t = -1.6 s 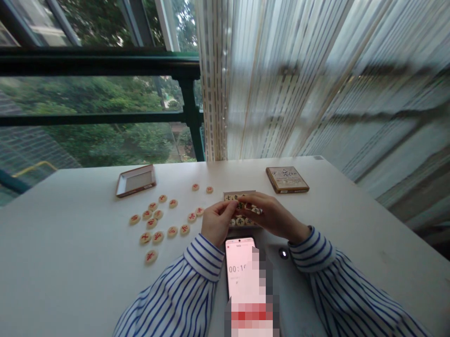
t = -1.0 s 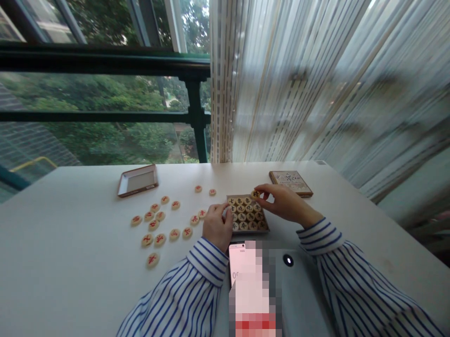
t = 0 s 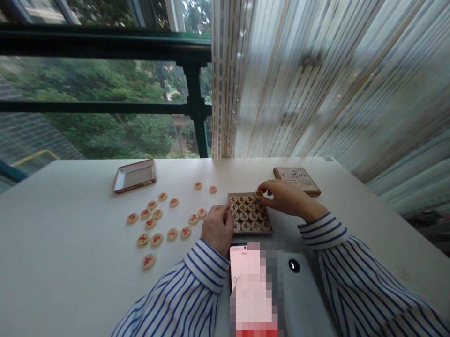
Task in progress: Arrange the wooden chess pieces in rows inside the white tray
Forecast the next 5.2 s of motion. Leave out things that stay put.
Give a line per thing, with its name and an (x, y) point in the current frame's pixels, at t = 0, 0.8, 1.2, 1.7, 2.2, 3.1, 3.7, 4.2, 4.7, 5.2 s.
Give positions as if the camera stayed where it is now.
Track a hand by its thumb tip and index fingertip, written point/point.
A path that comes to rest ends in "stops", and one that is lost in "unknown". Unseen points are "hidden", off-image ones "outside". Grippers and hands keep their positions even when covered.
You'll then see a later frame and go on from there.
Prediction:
right hand: (260, 197)/(259, 193) (259, 199)/(261, 195) (260, 199)/(260, 196) (261, 199)/(259, 196) (261, 198)/(261, 196) (261, 198)/(257, 197) (261, 198)/(257, 197) (261, 198)/(257, 197) (261, 198)/(258, 196) (265, 208)/(260, 208)

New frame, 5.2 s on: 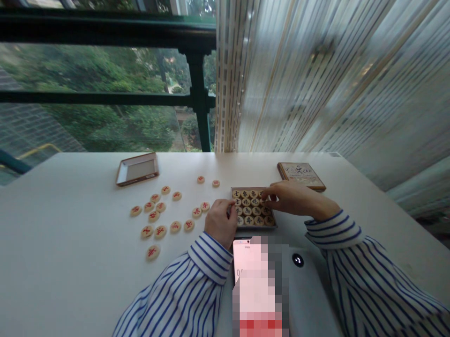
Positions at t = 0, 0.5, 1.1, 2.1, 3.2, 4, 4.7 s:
left hand: (233, 207)/(236, 203) (233, 206)/(236, 203) (242, 209)/(243, 201) (262, 218)/(265, 210) (263, 218)/(267, 210) (262, 225)/(269, 220) (263, 227)/(271, 219)
right hand: (268, 203)/(264, 203) (276, 207)/(267, 206) (281, 213)/(269, 209) (281, 224)/(276, 222) (281, 225)/(274, 221) (285, 231)/(276, 229) (286, 233)/(274, 230)

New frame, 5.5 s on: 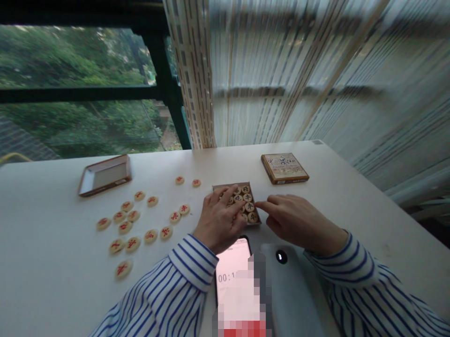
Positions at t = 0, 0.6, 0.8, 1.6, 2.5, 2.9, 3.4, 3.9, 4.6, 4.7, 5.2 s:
left hand: (241, 215)/(247, 204) (245, 207)/(249, 198) (245, 207)/(250, 200) (244, 210)/(250, 207) (244, 207)/(250, 199) (237, 199)/(243, 190) (209, 207)/(210, 196) (210, 217)/(210, 204) stops
right hand: (271, 216)/(256, 208) (267, 212)/(255, 205) (266, 213)/(256, 208) (264, 216)/(256, 214) (263, 210)/(253, 204) (266, 206)/(255, 195) (258, 200)/(249, 195) (257, 202)/(246, 194) (256, 203)/(244, 193) (255, 203)/(244, 193) (260, 196)/(253, 189)

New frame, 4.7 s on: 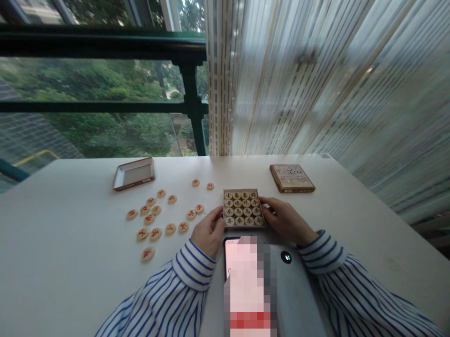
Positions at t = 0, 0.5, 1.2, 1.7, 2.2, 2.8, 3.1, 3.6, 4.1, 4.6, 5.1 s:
left hand: (222, 219)/(224, 207) (221, 217)/(222, 207) (220, 215)/(225, 208) (219, 217)/(224, 209) (219, 216)/(223, 206) (196, 206)/(198, 196) (179, 209)/(182, 209) (186, 226)/(184, 217) (187, 229)/(186, 220) (187, 228)/(187, 222) (186, 224)/(186, 215)
right hand: (263, 208)/(253, 199) (268, 202)/(261, 195) (269, 202)/(262, 196) (267, 203)/(261, 198) (268, 201)/(263, 196) (270, 198)/(267, 192) (260, 197)/(258, 193) (209, 216)/(205, 216) (200, 227)/(199, 225) (202, 228)/(199, 226) (205, 226)/(203, 225)

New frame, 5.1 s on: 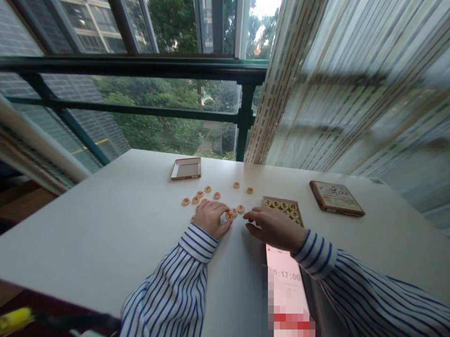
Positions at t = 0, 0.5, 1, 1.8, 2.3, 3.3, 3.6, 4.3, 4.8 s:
round wooden chess piece with red character: (229, 215) (234, 214) (242, 213) (268, 214) (281, 214) (291, 227) (290, 227) (294, 229) (291, 228)
left hand: (230, 220)/(230, 212) (234, 217)/(233, 210) (242, 219)/(241, 210) (269, 220)/(268, 210) (282, 221)/(282, 210) (289, 235)/(288, 222) (289, 234)/(287, 221) (290, 234)/(292, 227) (288, 228)/(286, 222)
right hand: (250, 226)/(246, 224) (258, 224)/(251, 219) (267, 223)/(260, 218) (287, 225)/(279, 220) (300, 221)/(292, 218) (298, 231)/(292, 224) (298, 233)/(290, 224) (297, 233)/(294, 230) (297, 238)/(291, 225)

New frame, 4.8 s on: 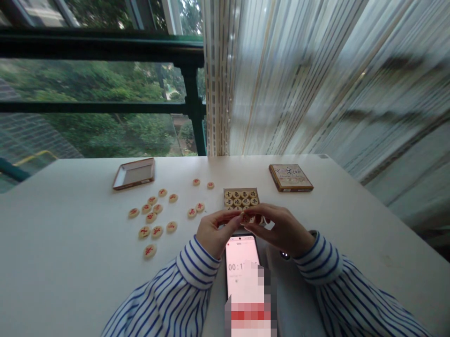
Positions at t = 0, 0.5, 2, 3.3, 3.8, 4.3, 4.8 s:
round wooden chess piece with red character: (244, 217) (245, 216) (257, 216) stops
left hand: (241, 218)/(242, 212) (237, 214)/(237, 209) (223, 217)/(225, 208) stops
right hand: (249, 226)/(243, 214) (252, 226)/(246, 215) (260, 221)/(257, 216) stops

